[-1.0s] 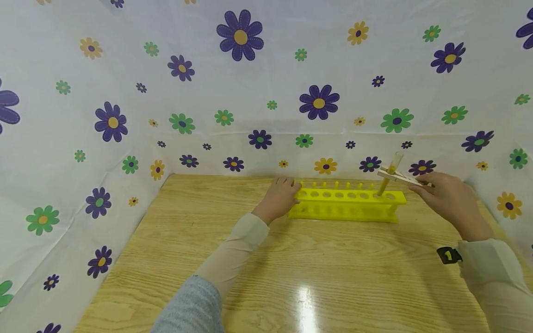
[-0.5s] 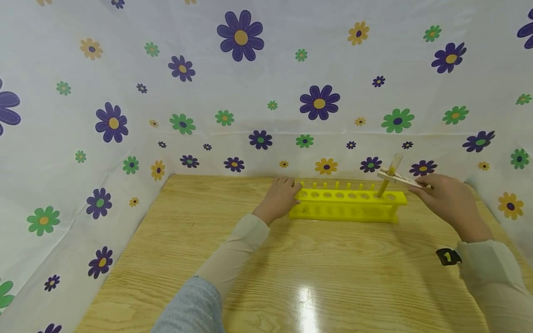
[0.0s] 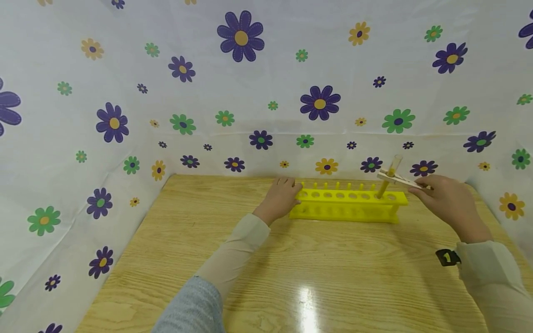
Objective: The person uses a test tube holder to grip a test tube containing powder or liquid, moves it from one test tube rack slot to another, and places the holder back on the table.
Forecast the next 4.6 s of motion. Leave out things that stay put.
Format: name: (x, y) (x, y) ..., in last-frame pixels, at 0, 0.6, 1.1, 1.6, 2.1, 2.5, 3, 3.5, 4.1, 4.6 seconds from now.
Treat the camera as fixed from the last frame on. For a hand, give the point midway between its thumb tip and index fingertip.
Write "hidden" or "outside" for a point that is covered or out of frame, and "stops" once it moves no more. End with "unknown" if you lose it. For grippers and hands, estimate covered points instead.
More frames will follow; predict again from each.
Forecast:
glass test tube with brownish contents: (388, 177) (387, 178) (387, 179) (386, 180) (386, 181) (386, 182) (385, 185) (384, 187) (383, 189) (382, 193)
wooden test tube holder: (410, 183) (408, 184) (407, 185) (407, 186) (407, 188) (406, 188) (406, 190) (405, 191) (405, 195) (403, 198)
right hand: (394, 187) (393, 188) (392, 189) (391, 191) (391, 192) (391, 193) (390, 195) (389, 196) (388, 198) (386, 200)

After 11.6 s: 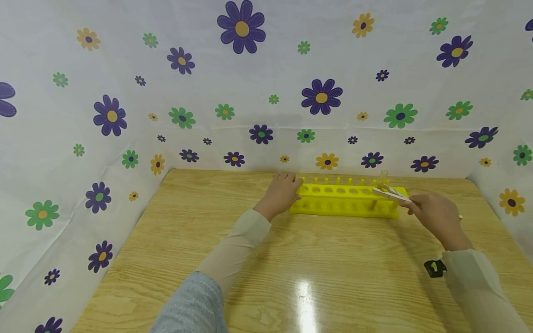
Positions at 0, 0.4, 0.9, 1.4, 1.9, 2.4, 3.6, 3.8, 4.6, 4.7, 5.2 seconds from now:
wooden test tube holder: (405, 199) (408, 200) (414, 201) (421, 202) (425, 201) (429, 201) (439, 200) (441, 201) (452, 208) (453, 209) (459, 219)
right hand: (387, 206) (390, 207) (396, 209) (400, 207) (404, 206) (408, 204) (415, 203) (417, 203) (429, 207) (431, 209) (439, 221)

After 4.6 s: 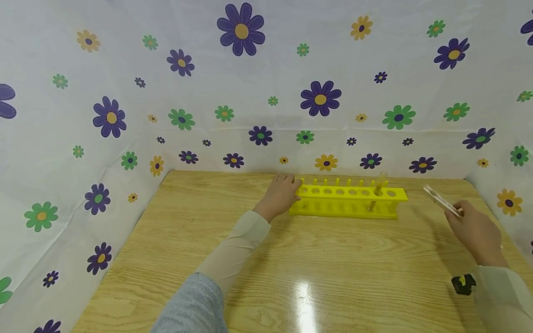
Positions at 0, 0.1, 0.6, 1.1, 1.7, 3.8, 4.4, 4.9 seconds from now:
wooden test tube holder: (451, 208) (451, 209) (457, 220) (463, 229) (466, 234) hidden (467, 241) (467, 242)
right hand: (428, 208) (430, 210) (438, 222) (444, 232) (448, 239) unknown

